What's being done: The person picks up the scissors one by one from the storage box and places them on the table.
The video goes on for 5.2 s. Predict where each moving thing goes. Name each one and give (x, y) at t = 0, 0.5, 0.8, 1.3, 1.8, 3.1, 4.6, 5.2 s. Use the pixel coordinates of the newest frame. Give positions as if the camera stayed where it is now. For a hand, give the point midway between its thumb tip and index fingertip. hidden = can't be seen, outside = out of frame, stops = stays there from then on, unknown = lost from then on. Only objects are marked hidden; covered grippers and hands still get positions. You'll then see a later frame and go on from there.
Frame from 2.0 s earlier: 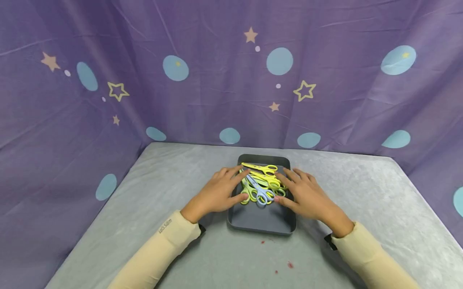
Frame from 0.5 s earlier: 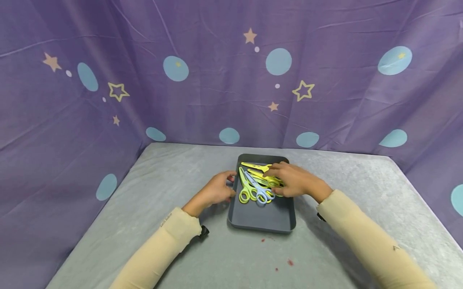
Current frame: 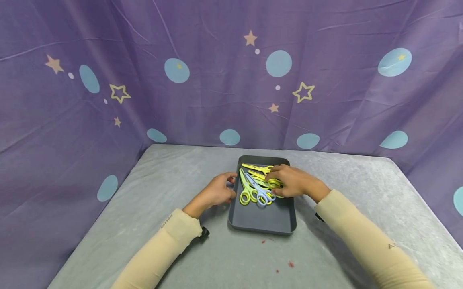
yellow scissors: (267, 180) (266, 180) (266, 179) (266, 178) (265, 174) (291, 153) (303, 167) (303, 168)
right hand: (263, 185) (263, 186) (263, 188) (265, 190) (265, 187) (287, 166) (294, 177) (293, 176)

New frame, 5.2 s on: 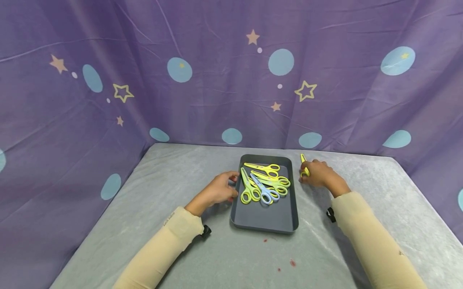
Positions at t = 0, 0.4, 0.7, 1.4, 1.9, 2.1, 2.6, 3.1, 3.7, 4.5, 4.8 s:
light blue scissors: (263, 190) (263, 190) (263, 190) (263, 190) (263, 190) (263, 190) (263, 190) (262, 189) (261, 186) (261, 182) (263, 179)
right hand: (295, 175) (292, 168) (286, 167) (266, 184) (260, 192) (259, 195) (257, 200) (256, 201) (256, 202) (260, 199) (261, 195)

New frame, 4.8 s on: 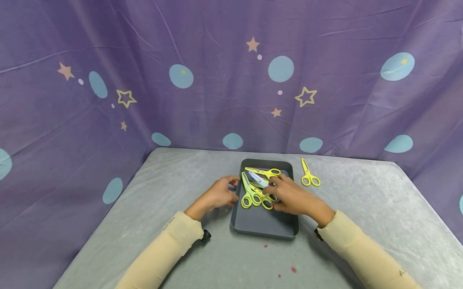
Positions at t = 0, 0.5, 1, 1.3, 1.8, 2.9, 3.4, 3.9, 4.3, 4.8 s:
light blue scissors: (263, 183) (267, 177) (277, 168) (288, 163) (304, 159) (324, 171) (325, 174) stops
right hand: (262, 200) (264, 193) (274, 185) (283, 179) (297, 175) (315, 181) (316, 184) (316, 185) (313, 176) (298, 172)

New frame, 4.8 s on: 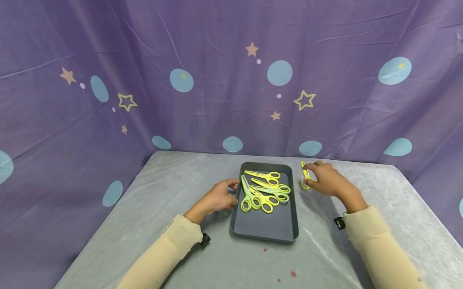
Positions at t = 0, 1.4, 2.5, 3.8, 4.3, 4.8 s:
yellow scissors: (263, 199) (263, 199) (262, 198) (262, 190) (261, 184) (265, 178)
right hand: (298, 175) (263, 195) (256, 210) (259, 204) (259, 200) (263, 195)

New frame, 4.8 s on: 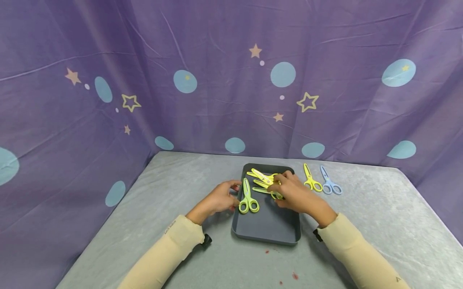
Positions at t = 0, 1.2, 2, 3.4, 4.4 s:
yellow scissors: (268, 180) (301, 163) (333, 158) (350, 174) (348, 178)
right hand: (265, 197) (295, 178) (323, 171) (339, 184) (338, 187)

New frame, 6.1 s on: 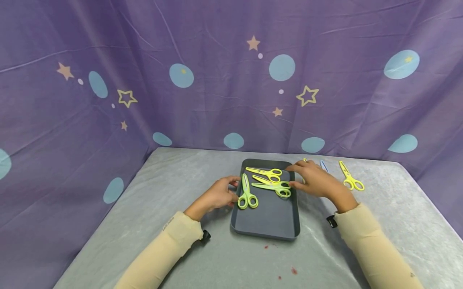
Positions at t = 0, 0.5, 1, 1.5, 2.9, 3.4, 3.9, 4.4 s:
right hand: (281, 178) (267, 186) (264, 191) (263, 193) (260, 198) (265, 202) (268, 203) (268, 205)

